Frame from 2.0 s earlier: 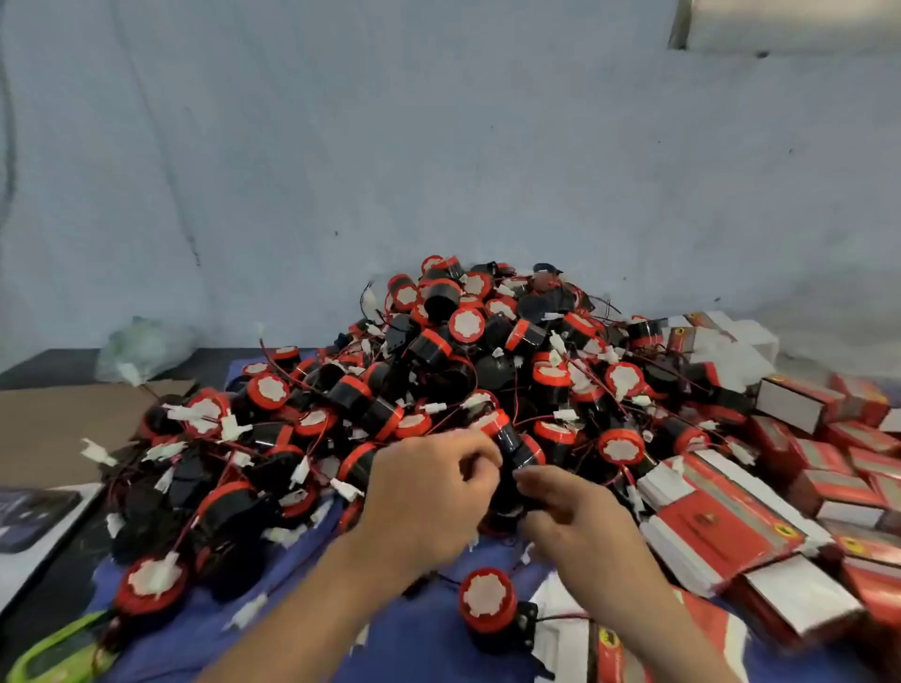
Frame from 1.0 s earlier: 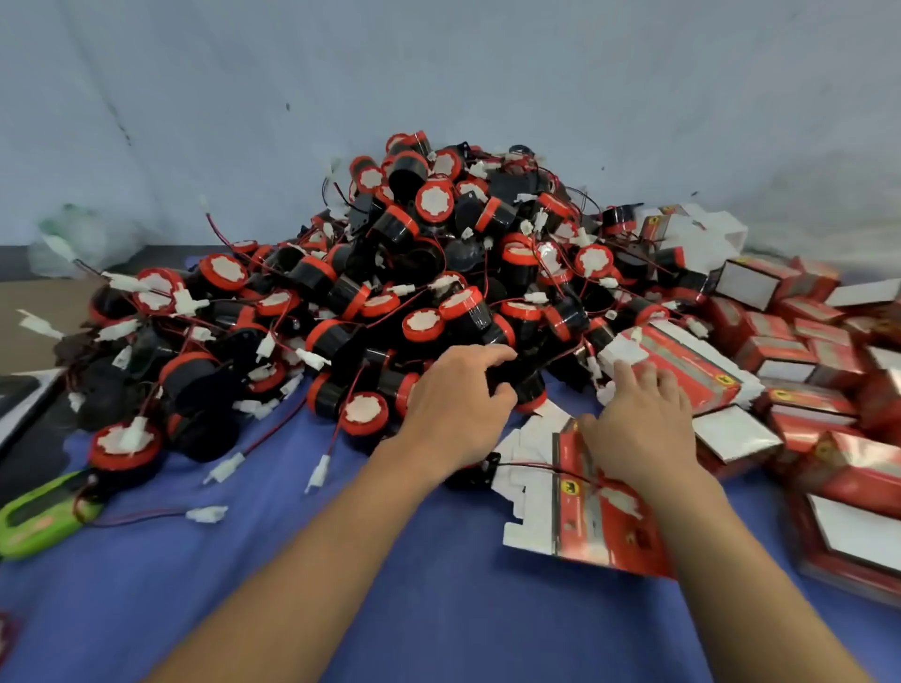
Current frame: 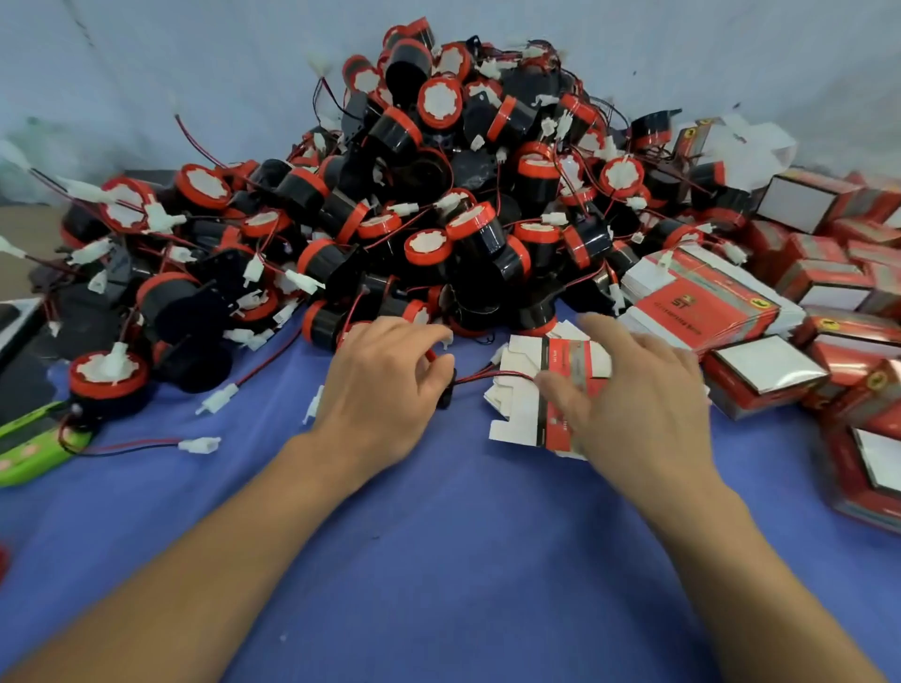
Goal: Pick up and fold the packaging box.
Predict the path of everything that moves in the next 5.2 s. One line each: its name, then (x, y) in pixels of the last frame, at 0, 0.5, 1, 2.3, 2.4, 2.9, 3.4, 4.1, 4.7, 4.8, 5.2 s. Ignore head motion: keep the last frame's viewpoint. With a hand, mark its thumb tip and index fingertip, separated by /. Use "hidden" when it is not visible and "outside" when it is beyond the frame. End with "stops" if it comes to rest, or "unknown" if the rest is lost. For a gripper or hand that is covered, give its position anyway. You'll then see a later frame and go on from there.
red and white packaging box: (563, 394) (550, 380) (524, 348) (520, 333) (519, 332) (499, 337) (483, 333) (475, 337) (556, 309) (586, 293) (504, 301)
red and black headlamp with wire: (431, 369) (421, 364) hidden hidden hidden hidden hidden hidden (407, 403) (403, 425) (365, 354)
left hand: (443, 357)/(440, 339) (444, 364)/(448, 341) (419, 364)/(457, 309) (491, 351)/(511, 337) (499, 360)/(507, 348) (467, 335)/(458, 338) (452, 343)/(467, 289) (455, 319)/(472, 298) (462, 378)/(472, 279) (438, 396)/(461, 347) (365, 285)/(364, 291)
right hand: (541, 376)/(571, 333) (532, 405)/(533, 330) (598, 314)/(591, 295) (493, 378)/(530, 307) (492, 377)/(531, 312) (497, 379)/(516, 382) (494, 389)/(503, 388) (534, 325)/(501, 317) (607, 313)/(589, 340) (630, 312)/(612, 327) (569, 318)/(536, 352)

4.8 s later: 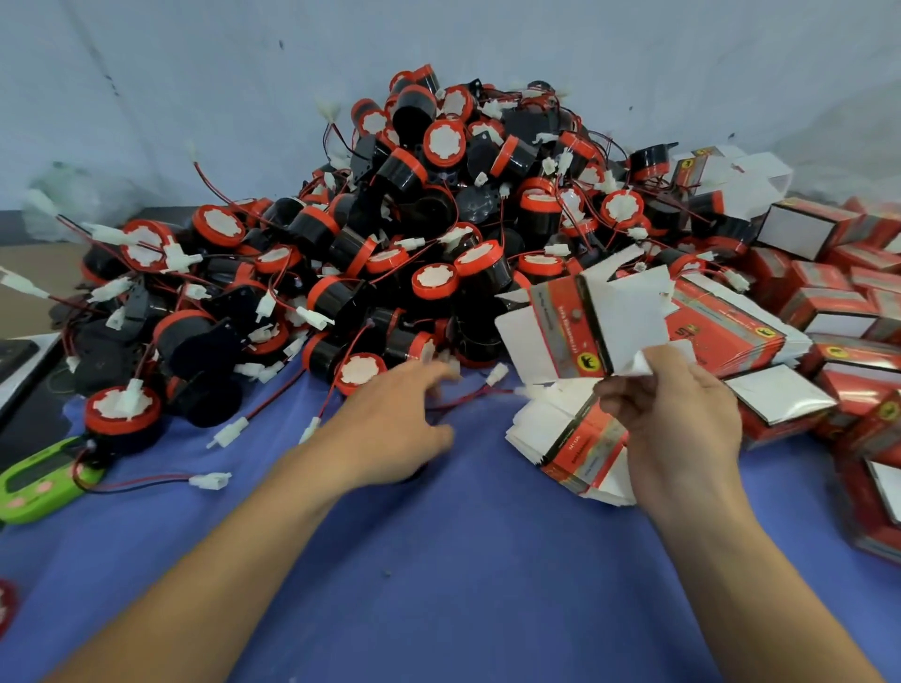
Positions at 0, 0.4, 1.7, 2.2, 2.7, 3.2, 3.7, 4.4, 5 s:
red and white packaging box: (591, 327) (510, 338) (480, 372) (519, 373) (507, 361) (475, 392) (479, 402) (476, 412) (473, 402)
red and black headlamp with wire: (411, 458) (373, 387) (339, 399) stops
left hand: (446, 428)/(468, 378) (373, 319)/(372, 324) (442, 354)/(485, 291) (511, 347)/(516, 314) (483, 366)/(503, 322) (463, 385)/(458, 317) (463, 394)/(491, 352) (464, 403)/(486, 359) (466, 392)/(483, 348)
right hand: (636, 343)/(619, 360) (575, 352)/(544, 386) (503, 378)/(525, 387) (565, 331)/(573, 390) (543, 363)/(550, 316) (514, 378)/(482, 359) (513, 396)/(486, 369) (486, 400)/(503, 385) (485, 391)/(475, 360)

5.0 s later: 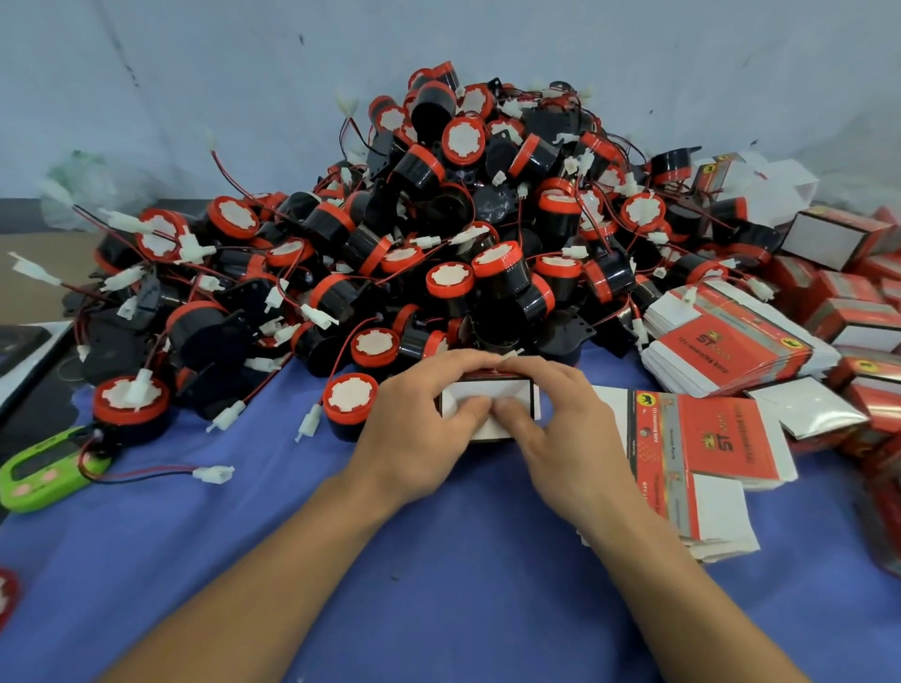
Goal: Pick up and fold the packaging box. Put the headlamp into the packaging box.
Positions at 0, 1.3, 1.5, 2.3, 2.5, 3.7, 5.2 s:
red and white packaging box: (487, 404) (467, 384) (468, 385) (472, 391) stops
red and black headlamp with wire: (534, 299) (534, 299) (534, 299) (566, 305) (603, 270) (472, 402) (468, 414)
left hand: (480, 394)/(499, 349) (444, 387)/(451, 344) (441, 391)/(449, 348) (458, 394)/(462, 340) (469, 399)/(468, 343) (476, 434)/(481, 352) (484, 419)/(488, 368)
right hand: (499, 394)/(490, 361) (526, 381)/(533, 340) (541, 319)/(556, 270) (534, 324)/(540, 308) (579, 238)/(598, 225) (484, 398)/(458, 397) (499, 406)/(490, 405)

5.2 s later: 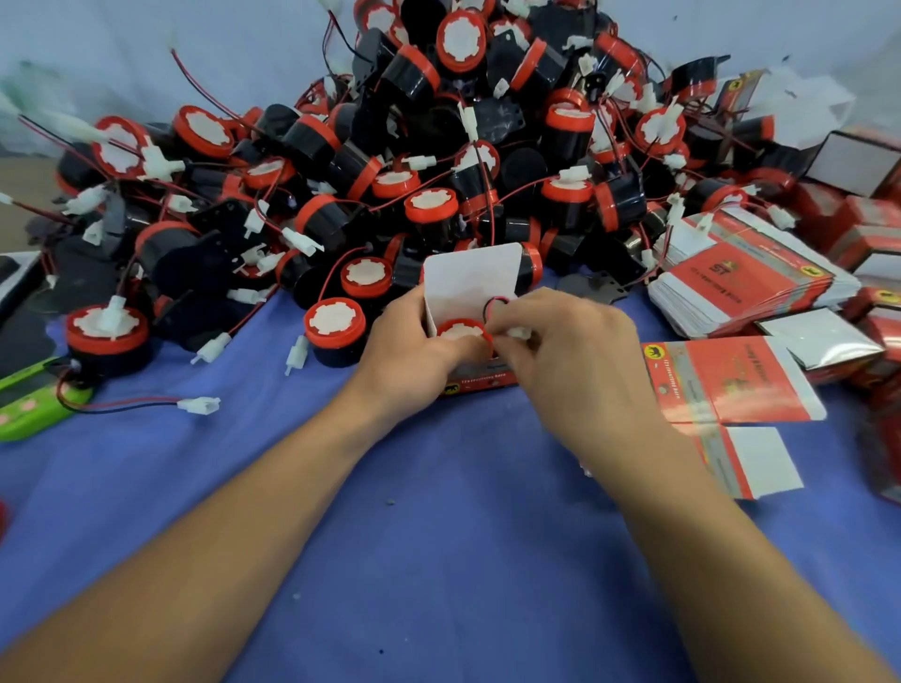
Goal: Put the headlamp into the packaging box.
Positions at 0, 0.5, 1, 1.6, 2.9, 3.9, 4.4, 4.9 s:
left hand: (482, 350)/(487, 297) (480, 349)/(479, 300) (480, 344)/(482, 295) (481, 343)/(482, 296) (477, 345)/(482, 297) (480, 344)/(485, 300) (483, 350)/(487, 303) (481, 332)/(468, 265)
right hand: (498, 336)/(489, 335) (524, 336)/(498, 357) (527, 335)/(486, 309) (527, 309)/(496, 279) (505, 296)/(503, 330) (552, 337)/(497, 306) (521, 335)/(538, 303) (549, 303)/(516, 285)

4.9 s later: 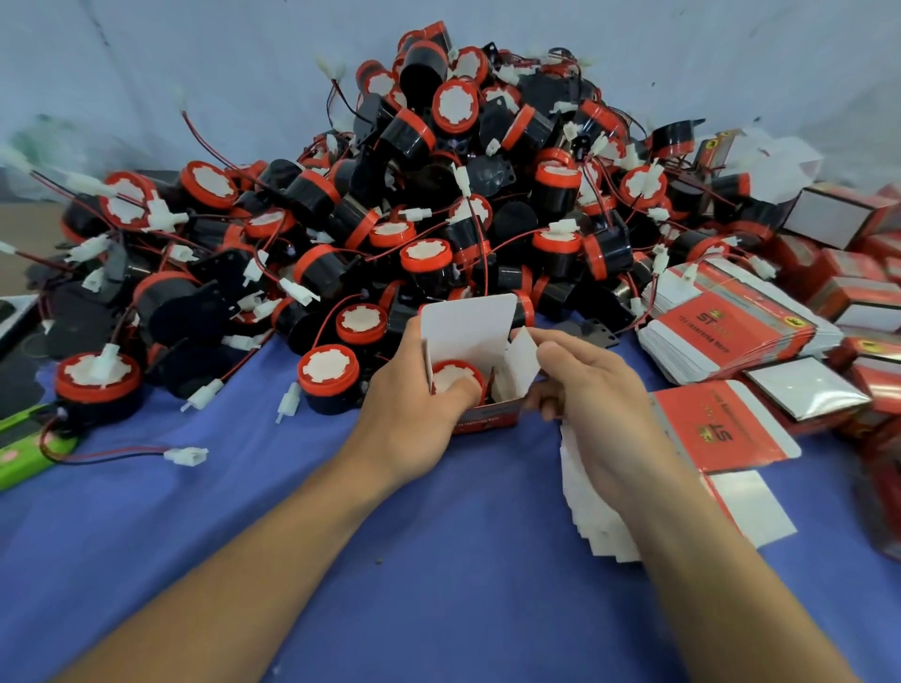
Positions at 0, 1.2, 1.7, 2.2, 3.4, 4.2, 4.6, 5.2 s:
red and white packaging box: (476, 369) (464, 381) (483, 389) (478, 410) (487, 400) (487, 407) (489, 402) (490, 393)
red and black headlamp with wire: (458, 382) (452, 382) (477, 402) hidden hidden hidden hidden hidden
left hand: (474, 380)/(461, 314) (480, 372)/(443, 330) (464, 372)/(492, 334) (422, 415)/(495, 390) (468, 375)/(497, 362) (472, 408)/(501, 383) (475, 404)/(506, 384) (477, 413)/(485, 341)
right hand: (541, 351)/(509, 334) (508, 382)/(475, 365) (512, 386)/(493, 344) (495, 408)/(488, 363) (495, 399)/(485, 352) (509, 419)/(487, 361) (506, 401)/(504, 341) (517, 411)/(505, 364)

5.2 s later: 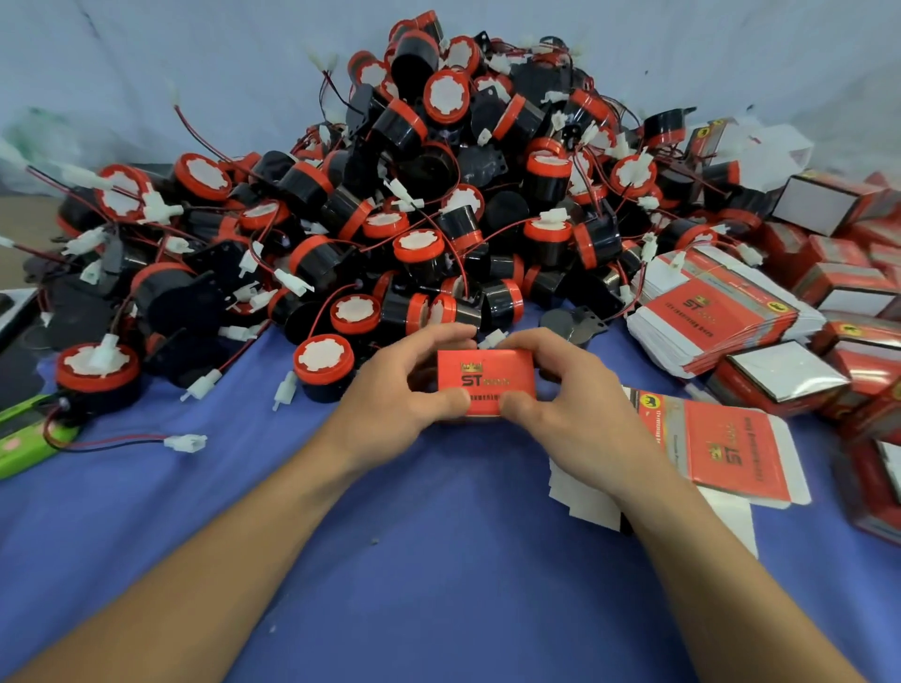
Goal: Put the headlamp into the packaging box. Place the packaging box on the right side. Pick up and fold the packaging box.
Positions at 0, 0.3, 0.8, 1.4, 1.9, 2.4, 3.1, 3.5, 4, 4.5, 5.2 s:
red and white packaging box: (484, 382) (475, 380) (568, 325) (878, 318) stops
red and white packaging box: (701, 453) (701, 453) (701, 453) (719, 462) (660, 358) (478, 295) (462, 332) (463, 329) (479, 335) (450, 322) (468, 338)
left hand: (469, 398)/(476, 329) (481, 415)/(479, 348) (569, 281)/(571, 284) (713, 450)/(720, 397) (621, 306)/(625, 308) (452, 323)/(443, 207) (429, 357)/(451, 364) (428, 343)/(438, 370) (436, 348)/(420, 391) (397, 324)/(428, 278) (437, 325)/(490, 294)
right hand: (507, 396)/(495, 351) (488, 414)/(482, 343) (598, 337)/(585, 352) (789, 398)/(784, 385) (710, 347)/(759, 267) (518, 310)/(513, 305) (501, 346)/(522, 344) (424, 401)/(439, 319) (429, 374)/(443, 318) (498, 348)/(478, 301) (460, 360)/(445, 307)

